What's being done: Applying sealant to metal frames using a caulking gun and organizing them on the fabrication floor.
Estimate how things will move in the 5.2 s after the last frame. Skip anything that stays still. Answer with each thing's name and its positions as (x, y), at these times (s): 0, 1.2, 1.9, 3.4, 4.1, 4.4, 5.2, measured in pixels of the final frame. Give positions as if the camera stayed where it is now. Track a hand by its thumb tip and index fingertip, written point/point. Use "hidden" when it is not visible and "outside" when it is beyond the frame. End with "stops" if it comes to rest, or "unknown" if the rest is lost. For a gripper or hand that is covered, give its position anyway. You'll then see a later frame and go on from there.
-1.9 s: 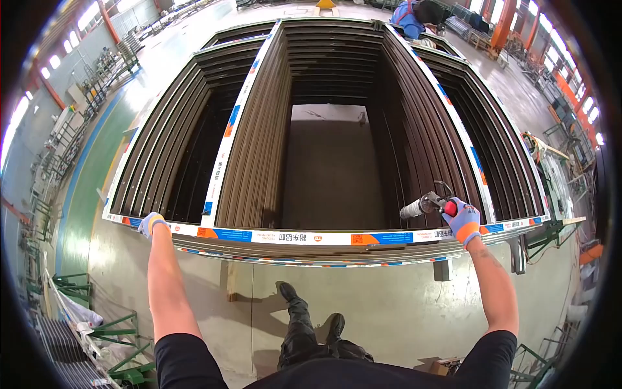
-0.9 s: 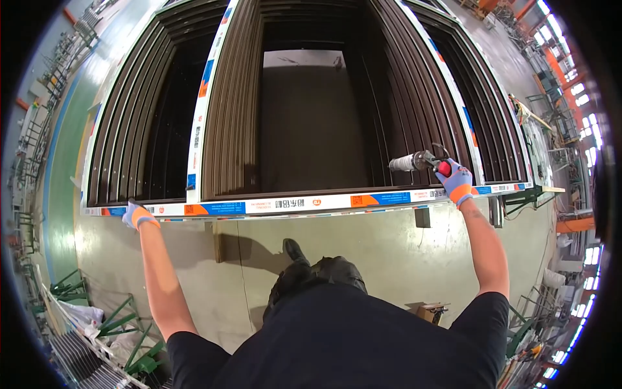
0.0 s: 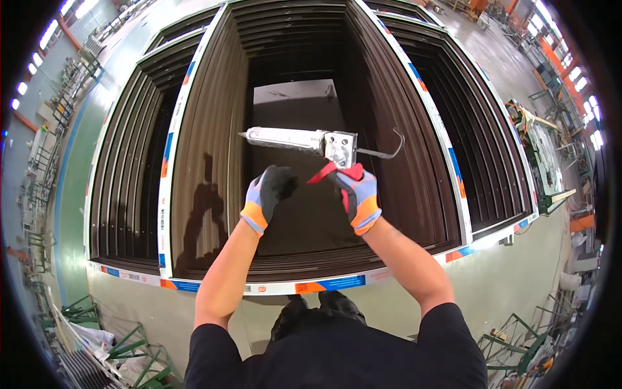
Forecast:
caulking gun with white sealant cartridge: (313, 142) (284, 160) (292, 158) stops
left hand: (274, 171)/(286, 168) (294, 178)/(280, 155) (301, 186)/(281, 156) (313, 196)/(280, 157) stops
right hand: (333, 172)/(336, 175) (302, 234)/(301, 211) (308, 225)/(304, 213) (308, 223)/(302, 214) (312, 214)/(304, 210) (313, 213)/(305, 209) (309, 219)/(303, 209)

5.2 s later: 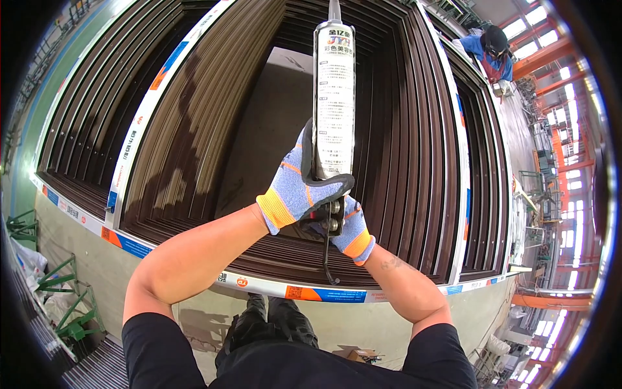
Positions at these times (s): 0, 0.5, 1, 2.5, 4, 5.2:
caulking gun with white sealant cartridge: (334, 131) (334, 133) (333, 133) (332, 137) (319, 142) (316, 156)
right hand: (322, 208)/(319, 195) (320, 213)/(318, 195) (315, 216)/(314, 197) (328, 207)/(322, 190) (341, 191)/(330, 186) (325, 209)/(323, 184)

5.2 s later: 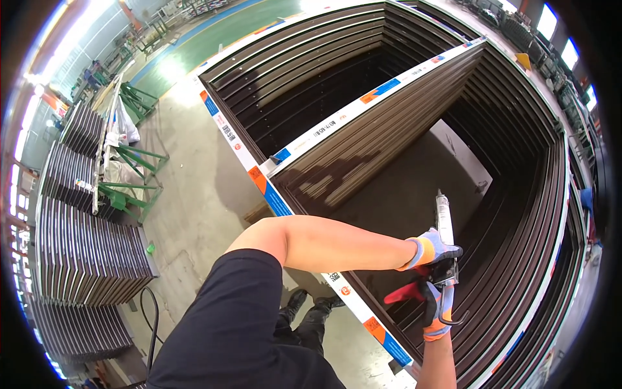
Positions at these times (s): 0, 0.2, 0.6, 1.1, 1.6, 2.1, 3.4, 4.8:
left hand: (459, 253)/(442, 246) (460, 253)/(443, 250) (458, 252)/(443, 249) (455, 251)/(443, 254) (446, 242)/(437, 246) stops
right hand: (426, 281)/(437, 261) (425, 281)/(436, 262) (424, 282)/(438, 258) (415, 281)/(425, 265) (401, 273)/(407, 269) stops

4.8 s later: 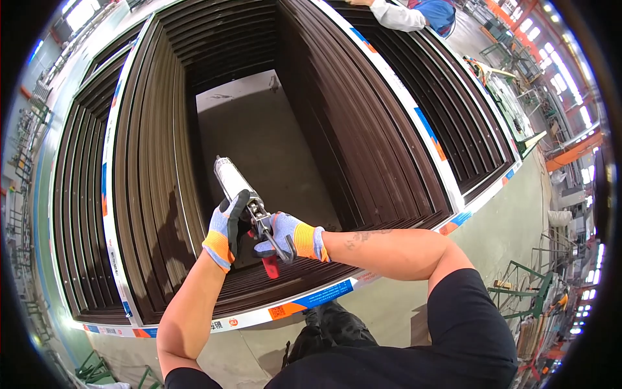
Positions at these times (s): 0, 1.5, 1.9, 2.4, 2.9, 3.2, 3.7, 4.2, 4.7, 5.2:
caulking gun with white sealant cartridge: (244, 193) (243, 193) (241, 193) (227, 182) (141, 237) (159, 236) (271, 170) (505, 207) (541, 210) (533, 164)
left hand: (246, 192)/(249, 195) (247, 192)/(253, 196) (245, 192)/(252, 197) (202, 176)/(223, 183) (125, 216)/(148, 226) (126, 228)/(158, 232) (205, 175)/(243, 156) (498, 194)/(484, 179) (549, 215)/(545, 213) (539, 169)/(535, 171)
right hand: (256, 250)/(260, 241) (257, 251)/(260, 238) (257, 251)/(260, 240) (243, 236)/(244, 219) (226, 257)/(219, 240) (237, 271)/(219, 251) (350, 244)/(339, 194) (515, 254)/(511, 230) (535, 244)/(530, 234) (542, 192)/(535, 184)

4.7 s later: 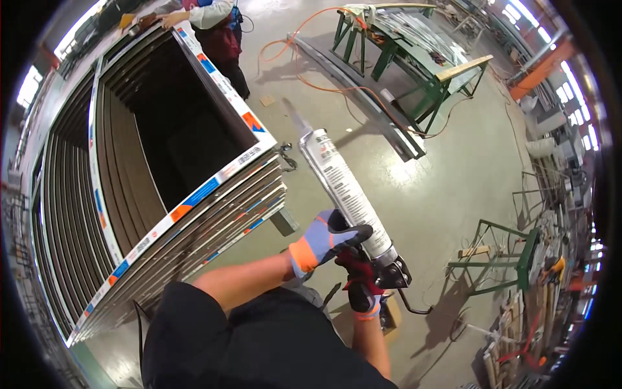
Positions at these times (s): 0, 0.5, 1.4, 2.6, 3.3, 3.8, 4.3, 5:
caulking gun with white sealant cartridge: (360, 214) (378, 110) (228, 17) (128, 60) (125, 68) (123, 69) (124, 68) (121, 61)
left hand: (366, 230)/(368, 220) (388, 114)/(388, 119) (237, 51)/(225, 49) (206, 86)/(197, 93) (209, 90)/(203, 97) stops
right hand: (350, 285)/(346, 260) (404, 157)/(392, 145) (271, 16)/(255, 15) (149, 52)/(139, 52) (143, 59)/(134, 60) (142, 60)/(133, 61) (142, 59)/(133, 61) (136, 58)/(128, 56)

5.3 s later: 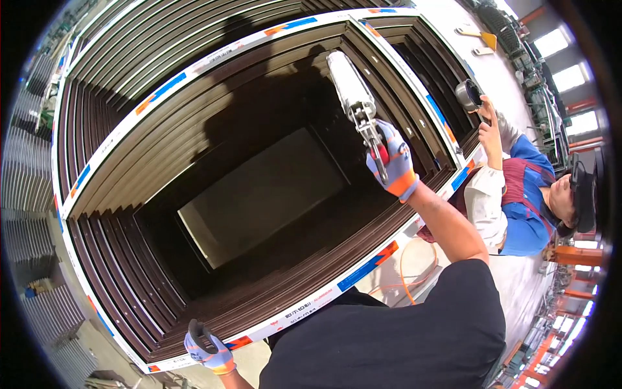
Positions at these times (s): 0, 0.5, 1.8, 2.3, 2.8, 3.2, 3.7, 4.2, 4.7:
caulking gun with white sealant cartridge: (358, 102) (347, 108) (341, 85) (343, 84) (346, 117) (251, 246) (153, 349) (110, 365) (150, 371)
left hand: (203, 333)/(193, 322) (205, 330)/(195, 321) (205, 331)/(195, 322) (205, 332)/(195, 322) (202, 326)/(195, 317) (220, 329)/(202, 320) (221, 387)/(213, 384) (182, 382)/(175, 379) (153, 381)/(151, 374)
right hand: (373, 148)/(375, 121) (361, 153)/(364, 129) (355, 122)/(358, 104) (355, 119)/(356, 99) (360, 176)/(357, 155) (304, 307)/(290, 288) (223, 379)/(197, 362) (139, 381)/(128, 370) (167, 366)/(159, 364)

